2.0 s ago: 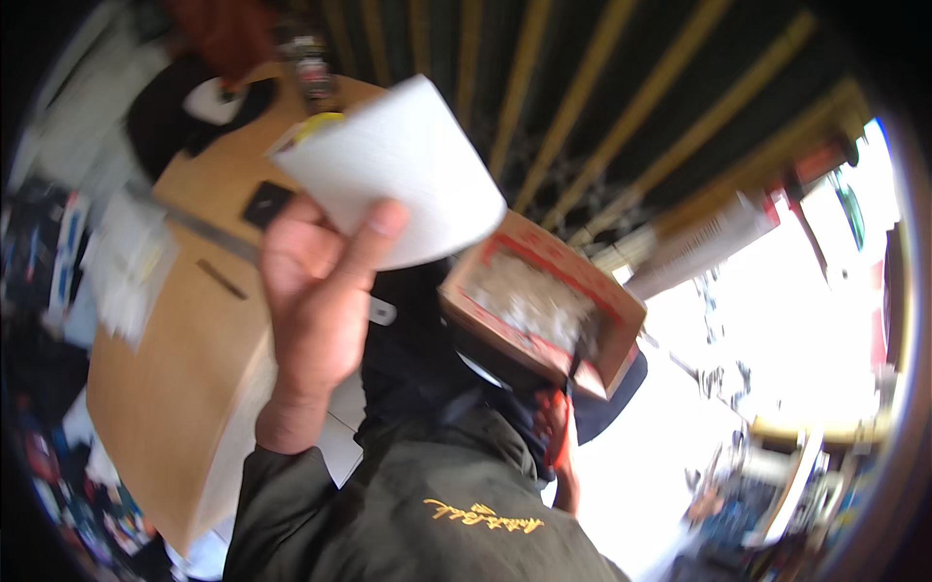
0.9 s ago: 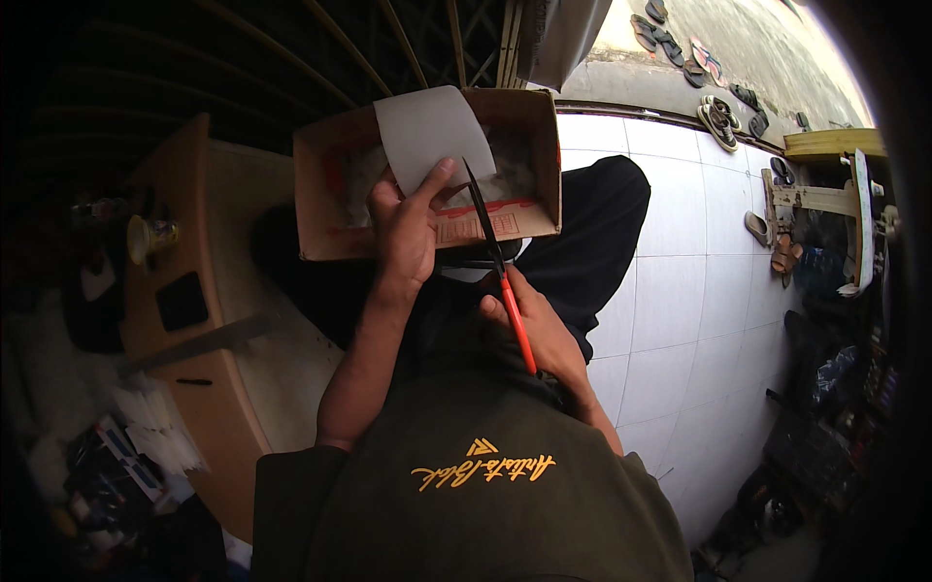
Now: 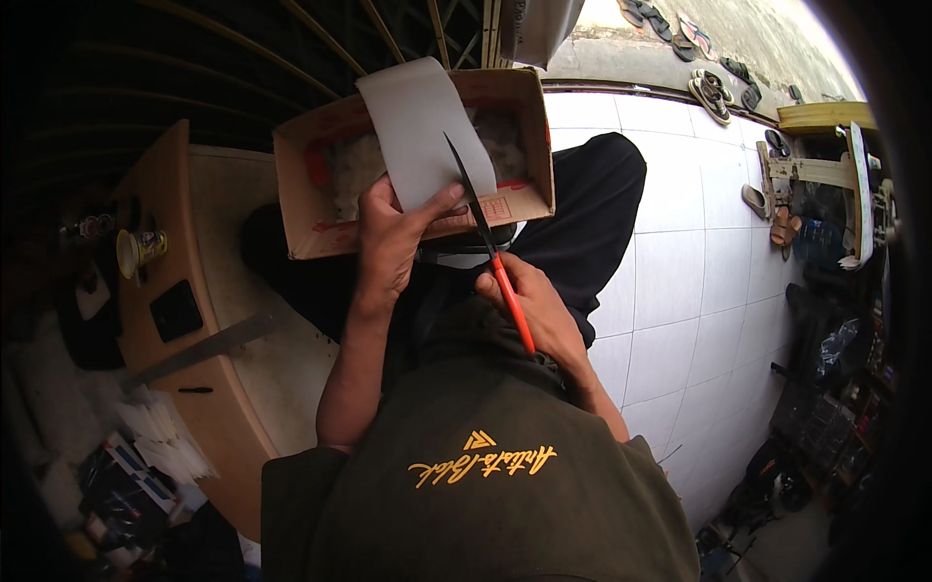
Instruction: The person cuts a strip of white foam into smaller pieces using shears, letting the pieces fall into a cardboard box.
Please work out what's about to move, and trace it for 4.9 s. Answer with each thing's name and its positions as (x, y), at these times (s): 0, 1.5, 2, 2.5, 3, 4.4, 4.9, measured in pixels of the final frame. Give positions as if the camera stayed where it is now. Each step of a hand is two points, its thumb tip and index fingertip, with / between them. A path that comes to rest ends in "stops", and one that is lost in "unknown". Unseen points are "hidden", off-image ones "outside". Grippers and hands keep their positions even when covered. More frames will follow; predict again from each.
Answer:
white foam strip: (422, 134) (431, 146) (428, 151) (442, 154) (449, 154) (444, 165) (446, 166)
left hand: (459, 188)/(450, 171) (458, 185)/(451, 181) (462, 195)/(456, 192) (453, 180)/(452, 181) (453, 170)/(452, 168) stops

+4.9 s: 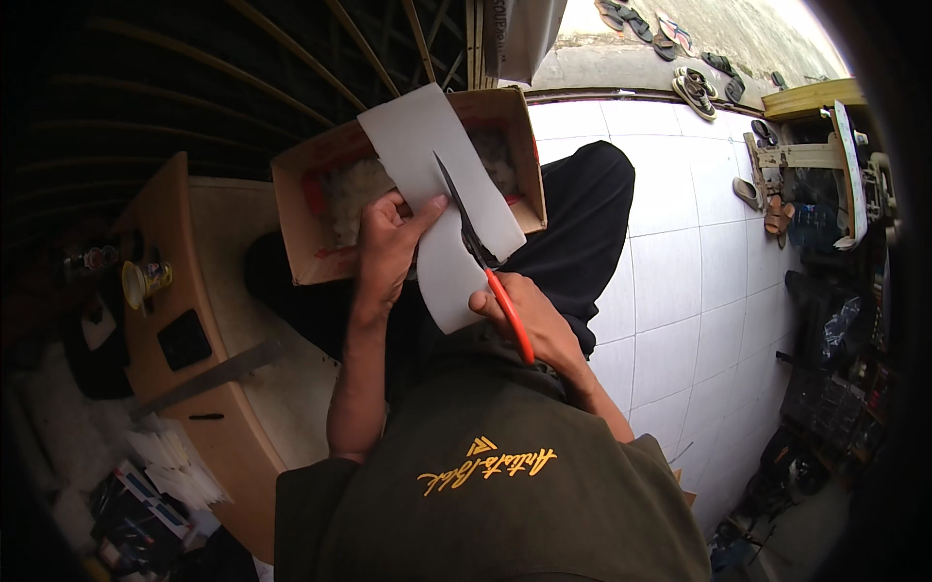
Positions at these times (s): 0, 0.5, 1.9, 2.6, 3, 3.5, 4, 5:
white foam strip: (440, 189) (440, 192) (439, 213) (440, 221) (435, 233) (427, 263) (421, 276) (411, 267)
left hand: (441, 196)/(444, 196) (436, 188)/(436, 192) (439, 194)/(442, 194) (436, 194)/(439, 194) (428, 182)/(429, 180) (429, 199)/(436, 202) (430, 197)/(433, 197) (421, 199)/(425, 195)
right hand: (459, 298)/(490, 309) (457, 292)/(491, 307) (461, 295)/(496, 312) (463, 299)/(497, 313) (464, 294)/(494, 310) (464, 281)/(508, 307) (460, 297)/(514, 311) (465, 268)/(508, 305)

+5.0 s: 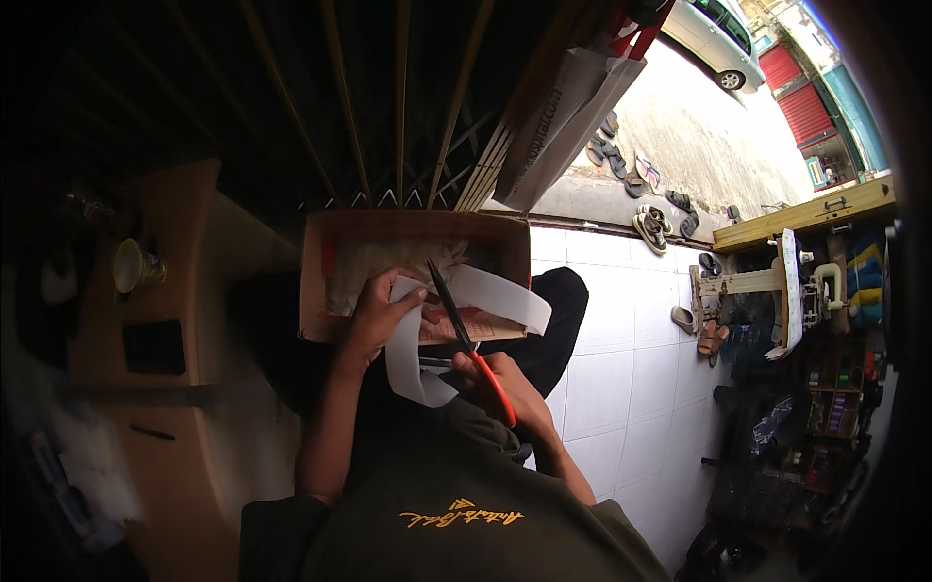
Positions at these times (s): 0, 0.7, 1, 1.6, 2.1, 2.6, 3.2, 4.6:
orange-handled shears: (472, 351) (465, 345) (461, 338) (463, 329) (455, 323) (461, 336) (467, 346) (463, 346)
white foam strip: (402, 346) (423, 329) (423, 328) (421, 331) (420, 333) (414, 324) (405, 306) (372, 321)
left hand: (426, 291)/(427, 288) (444, 289)/(440, 299) (446, 284)/(440, 298) (450, 278)/(446, 290) (449, 281)/(446, 292) (417, 279)/(429, 281) (376, 249)/(389, 237) (379, 250)/(359, 255)
right hand: (453, 356)/(475, 393) (462, 363)/(447, 376) (480, 372)/(468, 358) (472, 362)/(466, 352) (461, 354)/(444, 354) (466, 372)/(454, 359) (480, 382)/(458, 361) (463, 382)/(450, 361)

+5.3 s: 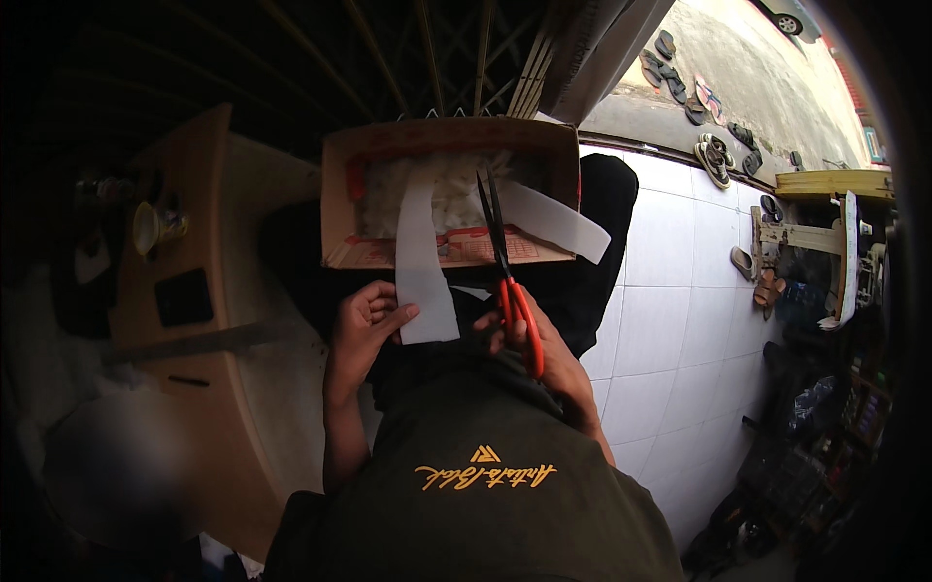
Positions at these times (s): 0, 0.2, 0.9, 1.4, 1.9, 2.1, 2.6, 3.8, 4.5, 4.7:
white foam strip: (419, 265) (417, 214) (454, 183) (460, 181) (460, 185) (461, 183) (466, 191) (476, 210) (474, 206) (472, 203)
left hand: (411, 298)/(404, 290) (414, 229)/(411, 216) (466, 223)/(466, 213) (460, 208)/(466, 216) (470, 222)/(474, 233) (459, 206)/(462, 213) (469, 214)/(473, 218) (473, 216)/(474, 219) (462, 205)/(465, 208) (465, 212)/(471, 210)
right hand: (512, 320)/(495, 289) (504, 319)/(493, 288) (497, 345)/(499, 304) (507, 330)/(503, 315) (497, 343)/(501, 321) (501, 322)/(507, 328) (490, 340)/(507, 320) (497, 322)/(511, 323) (511, 324)/(513, 332) (502, 323)/(520, 328)

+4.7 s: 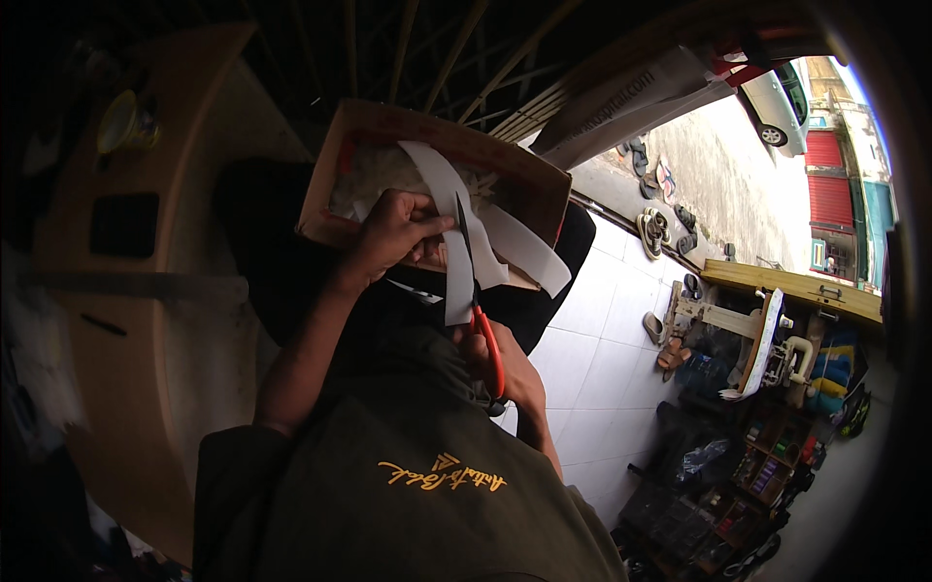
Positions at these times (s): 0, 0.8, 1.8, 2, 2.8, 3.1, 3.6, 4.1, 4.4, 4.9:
orange-handled shears: (476, 303) (468, 297) (439, 293) (423, 293) (409, 295) (413, 293) (412, 285) stops
white foam strip: (457, 215) (457, 216) (451, 220) (437, 210) (454, 206) (451, 209) (437, 211) (443, 222) (442, 233) (437, 234)
left hand: (451, 222)/(453, 221) (464, 217)/(458, 221) (411, 339)/(408, 319) (417, 356)/(408, 322) (428, 334)/(416, 326) (435, 361)/(424, 323) (425, 332)/(425, 312) (417, 310)/(426, 315) (418, 303)/(424, 313) (422, 299)/(423, 314)
right hand: (466, 334)/(466, 342) (455, 313)/(456, 333) (431, 333)/(425, 315) (422, 335)/(418, 309) (469, 223)/(480, 214) (464, 215)/(469, 218) (456, 216)/(461, 209) (447, 253)/(460, 237) (441, 275)/(457, 252) (455, 288)/(473, 269)

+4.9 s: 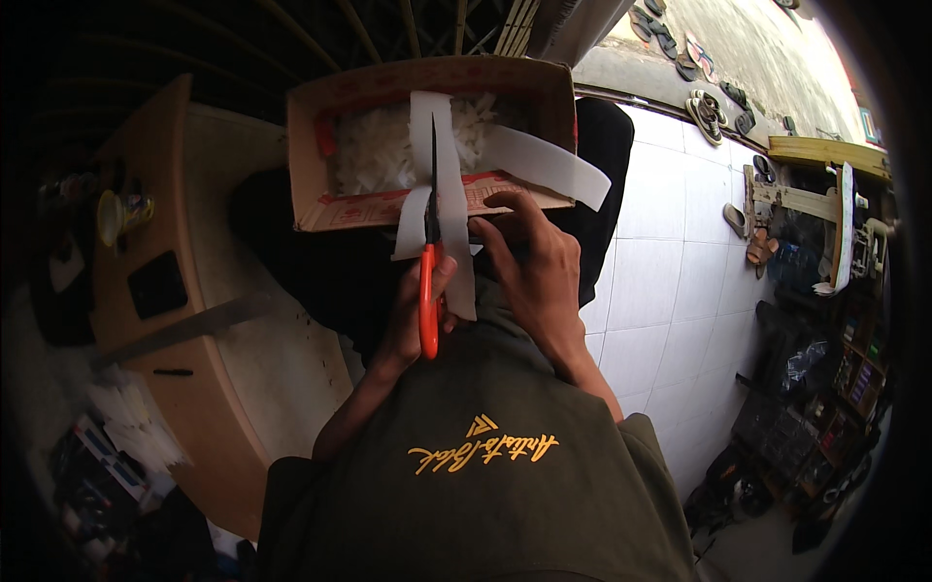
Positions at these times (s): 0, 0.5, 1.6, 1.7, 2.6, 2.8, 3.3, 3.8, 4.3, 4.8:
white foam strip: (443, 182) (431, 147) (437, 182) (437, 181) (434, 165) (438, 163) (435, 172) stops
left hand: (444, 256)/(458, 268) (441, 279)/(455, 274) (442, 256)/(455, 277) (443, 256)/(456, 278) (439, 255)/(463, 277) (445, 257)/(456, 288) (458, 285)/(468, 260) (443, 253)/(459, 283) (454, 284)/(466, 257) (445, 244)/(464, 270)
right hand: (476, 234)/(489, 207) (404, 259)/(399, 246) (448, 151)/(454, 148) (447, 148)/(452, 145) (449, 155)/(454, 154) (453, 158)/(458, 153) (451, 166)/(456, 162) (450, 166)/(454, 162) (444, 167)/(453, 167) (443, 177)/(454, 175)

